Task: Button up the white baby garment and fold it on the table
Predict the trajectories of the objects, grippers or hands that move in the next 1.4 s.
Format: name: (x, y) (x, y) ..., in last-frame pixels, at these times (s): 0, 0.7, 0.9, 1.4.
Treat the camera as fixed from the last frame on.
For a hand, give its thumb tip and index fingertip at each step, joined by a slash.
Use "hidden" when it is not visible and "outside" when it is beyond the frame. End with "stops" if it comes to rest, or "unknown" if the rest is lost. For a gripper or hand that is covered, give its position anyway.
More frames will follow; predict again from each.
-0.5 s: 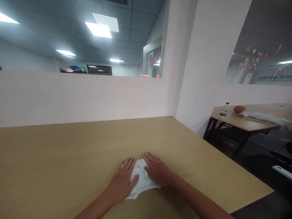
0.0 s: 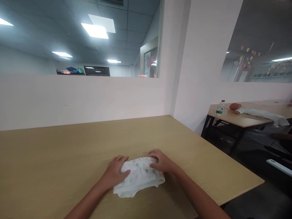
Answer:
white patterned baby garment: (139, 176) (136, 163) (136, 164) (132, 168)
left hand: (129, 169)/(128, 158) (119, 177)/(124, 175) (130, 175)/(127, 173) (132, 169)/(132, 157)
right hand: (151, 166)/(148, 158) (151, 171)/(150, 168) (149, 169)/(150, 166) (136, 175)/(136, 157)

